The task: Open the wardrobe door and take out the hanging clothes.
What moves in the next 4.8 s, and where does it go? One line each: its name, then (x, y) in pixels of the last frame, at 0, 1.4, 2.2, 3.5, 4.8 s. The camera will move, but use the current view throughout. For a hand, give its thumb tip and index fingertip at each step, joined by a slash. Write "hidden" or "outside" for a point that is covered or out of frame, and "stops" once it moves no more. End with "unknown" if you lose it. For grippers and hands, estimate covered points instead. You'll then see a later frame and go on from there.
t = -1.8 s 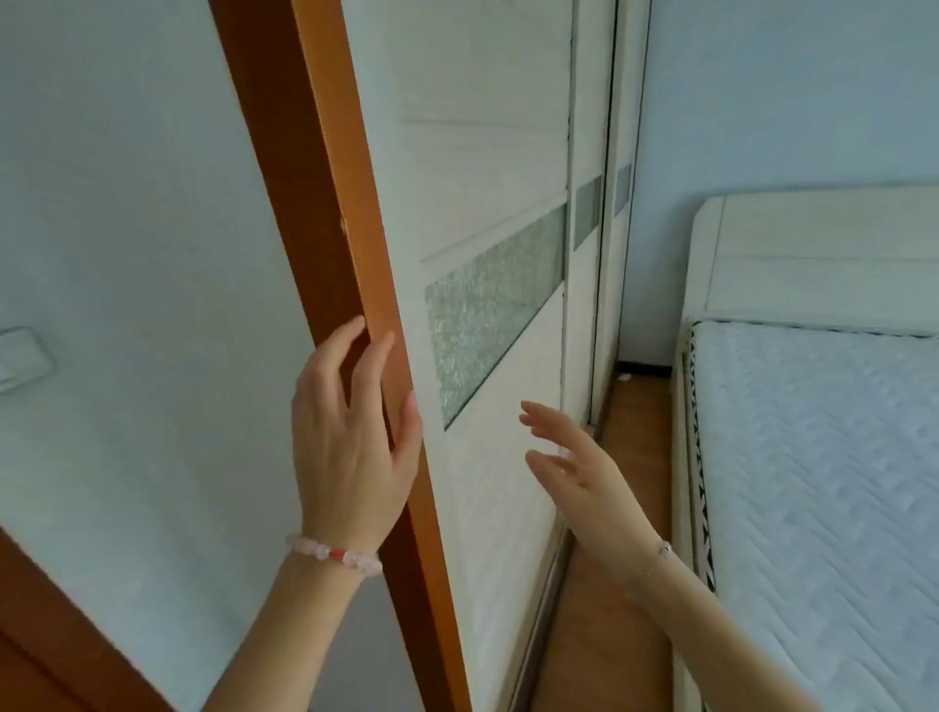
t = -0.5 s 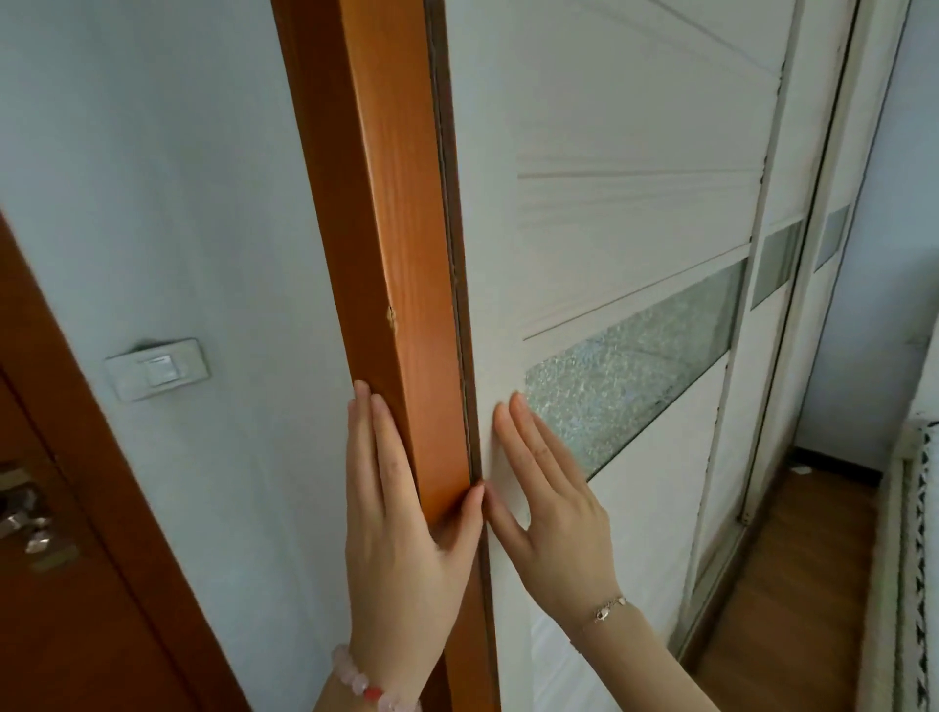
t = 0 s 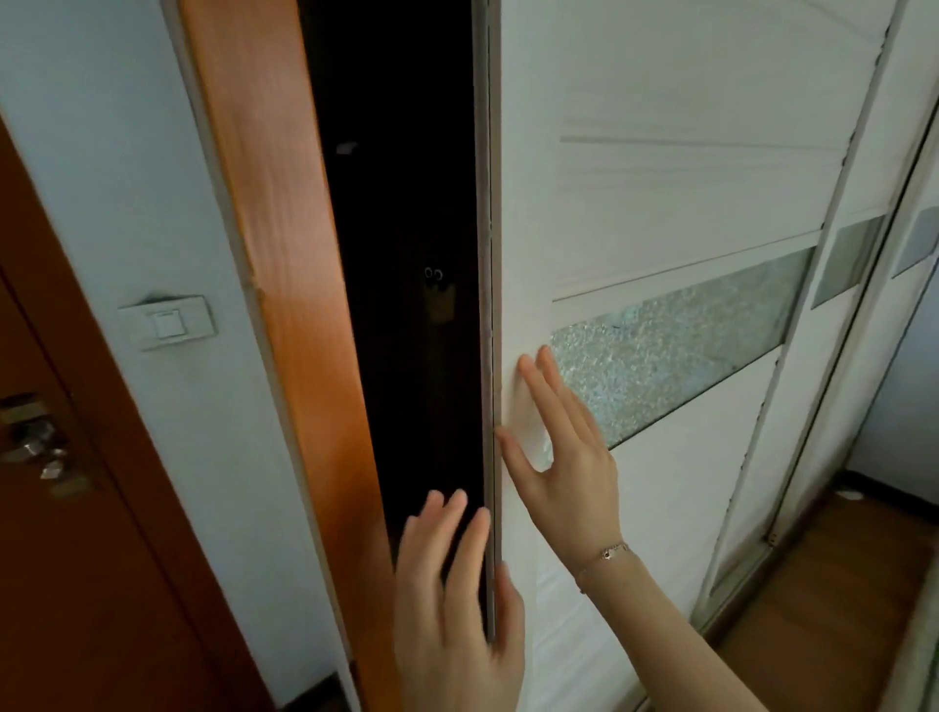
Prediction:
white sliding wardrobe door: (660, 360) (772, 279) (825, 265) (833, 107) (833, 107)
black trousers on purple hanger: hidden (625, 250) (625, 250) (625, 250) (535, 223)
black logo T-shirt on blue hanger: hidden hidden (660, 237) (660, 237) (636, 208)
left hand: (521, 553)/(492, 490) (706, 395)/(693, 347) (779, 343)/(757, 331) (698, 75)/(701, 37) (582, 74)/(575, 71)
right hand: (501, 423)/(528, 352) (696, 335)/(724, 277) (753, 307)/(784, 256) (688, 98)/(692, 66) (633, 63)/(620, 55)

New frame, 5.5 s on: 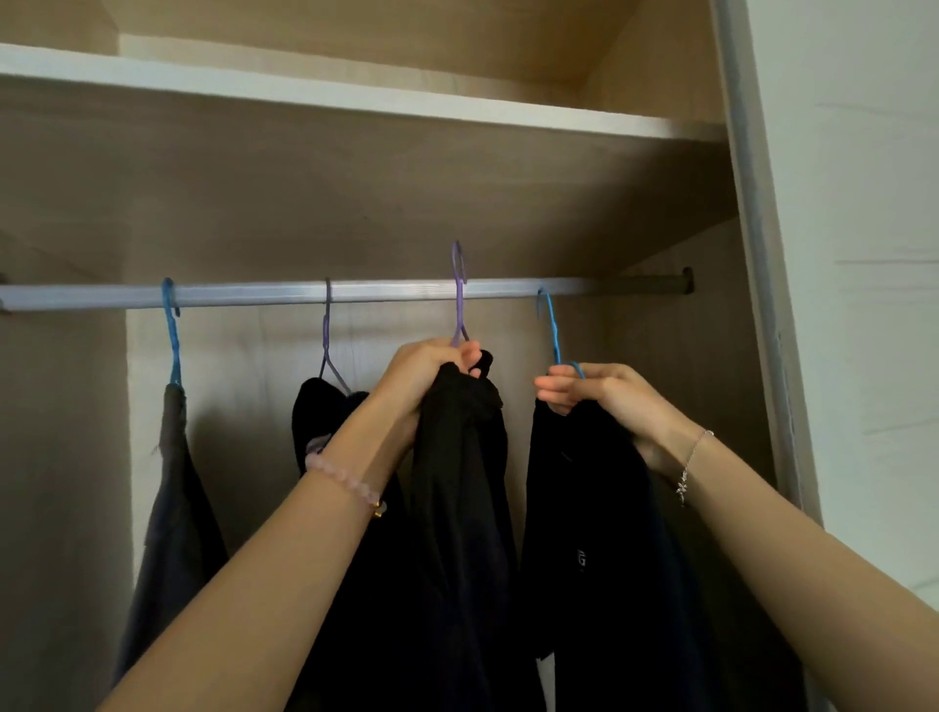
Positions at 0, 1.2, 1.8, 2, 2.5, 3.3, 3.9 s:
black logo T-shirt on blue hanger: (609, 573) outside hidden hidden hidden hidden hidden
right hand: (558, 390)/(543, 379) outside unknown

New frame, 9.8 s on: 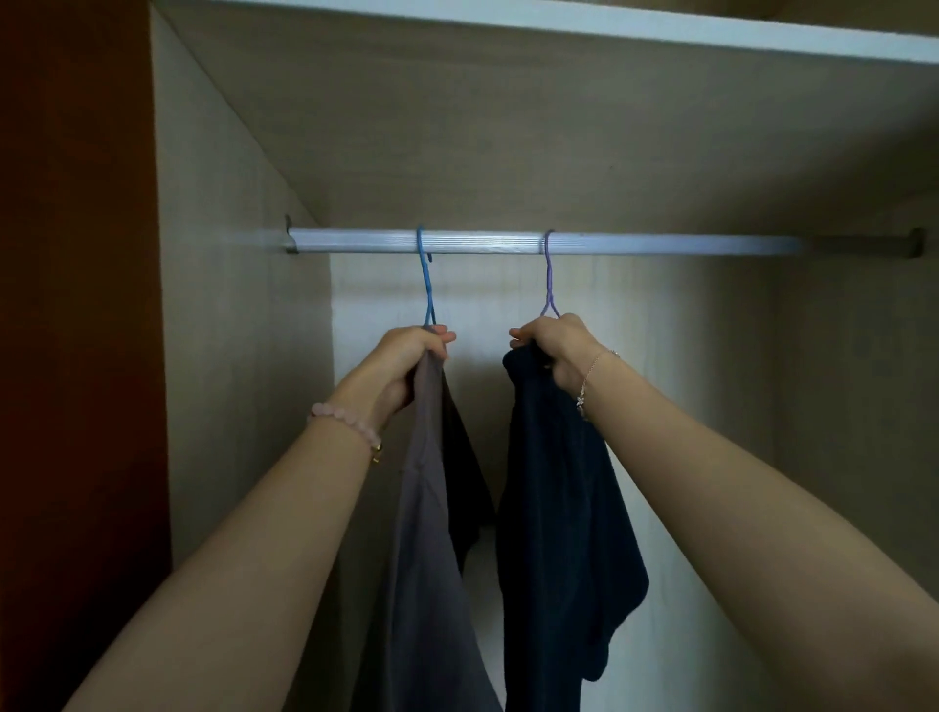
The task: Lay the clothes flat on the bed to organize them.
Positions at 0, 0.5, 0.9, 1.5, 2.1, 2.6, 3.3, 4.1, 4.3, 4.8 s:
gray T-shirt on blue hanger: (425, 551) (428, 515) (434, 595) outside outside outside hidden hidden hidden hidden
navy shorts on purple hanger: (565, 521) (576, 495) (607, 558) outside outside hidden hidden hidden hidden hidden
left hand: (443, 360)/(454, 338) (443, 317)/(469, 293) (469, 395)/(488, 355) outside outside unknown
right hand: (518, 340)/(526, 335) (550, 304)/(550, 298) (590, 349)/(576, 333) outside outside unknown

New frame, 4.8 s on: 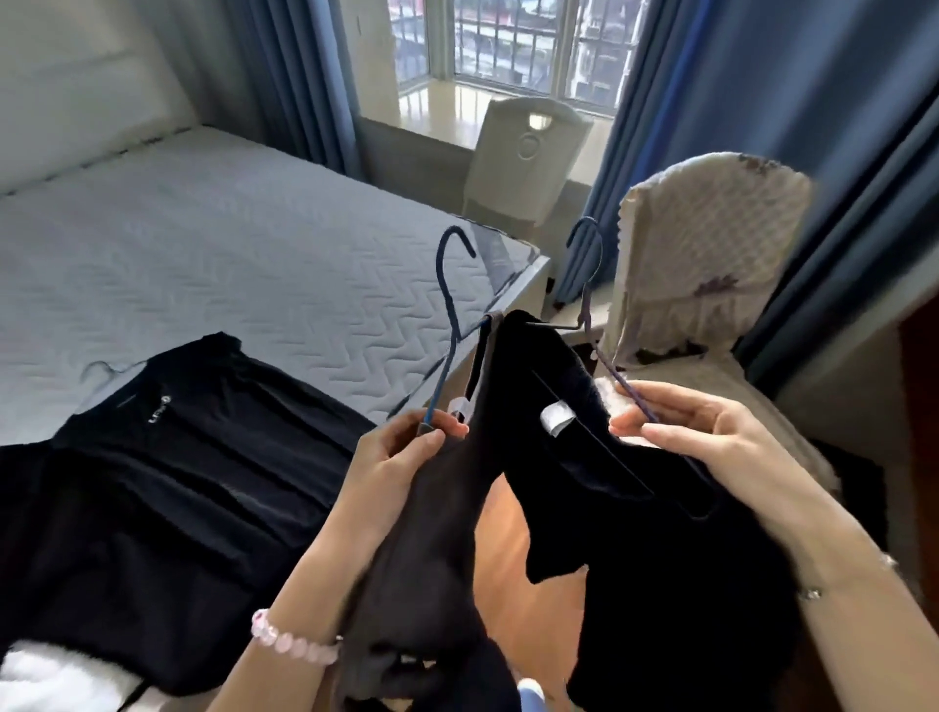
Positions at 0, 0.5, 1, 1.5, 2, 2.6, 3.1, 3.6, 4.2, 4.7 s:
gray T-shirt on blue hanger: (425, 580) (423, 357) (376, 286) (321, 296) (285, 340) (337, 338) stops
navy shorts on purple hanger: (660, 558) (547, 253) (466, 191) (398, 216) (379, 249) (393, 255) (402, 262) (404, 265) (411, 272) (408, 285)
left hand: (438, 439)/(463, 437) (414, 276)/(428, 269) (315, 234)/(329, 228) (224, 230)/(234, 236) (192, 275)/(196, 283) (323, 281)/(321, 276) (402, 310)/(388, 317) (382, 311)/(388, 308) (403, 333)/(409, 328) (469, 269)/(467, 272)
right hand: (648, 444)/(622, 398) (534, 201)/(516, 198) (443, 161)/(428, 160) (371, 167)/(362, 171) (346, 199)/(338, 200) (397, 228)/(391, 229) (420, 273)/(429, 282) (428, 278)/(436, 274) (443, 287)/(452, 291) (470, 237)/(469, 237)

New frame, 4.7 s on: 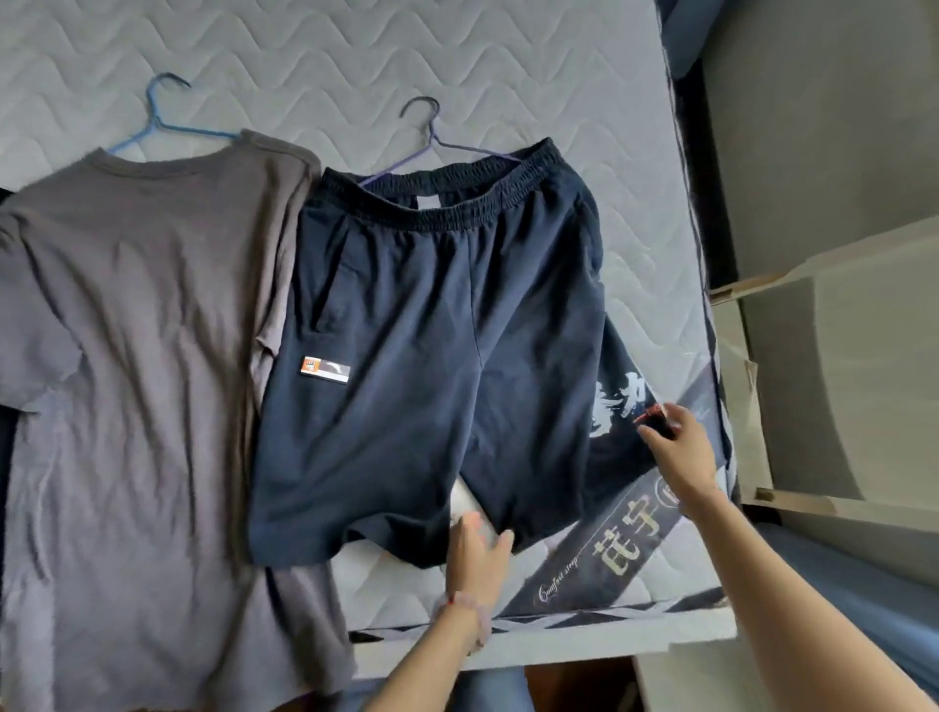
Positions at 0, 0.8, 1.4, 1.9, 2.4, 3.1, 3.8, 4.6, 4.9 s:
navy shorts on purple hanger: (462, 360) (468, 379) (470, 362) (470, 362) (470, 362) hidden hidden hidden hidden
left hand: (510, 534)/(498, 534) (527, 549)/(529, 557) (406, 576)/(411, 572) outside unknown
right hand: (637, 430)/(647, 417) (707, 490)/(702, 503) (635, 483)/(628, 473) (244, 652)/(235, 673) unknown

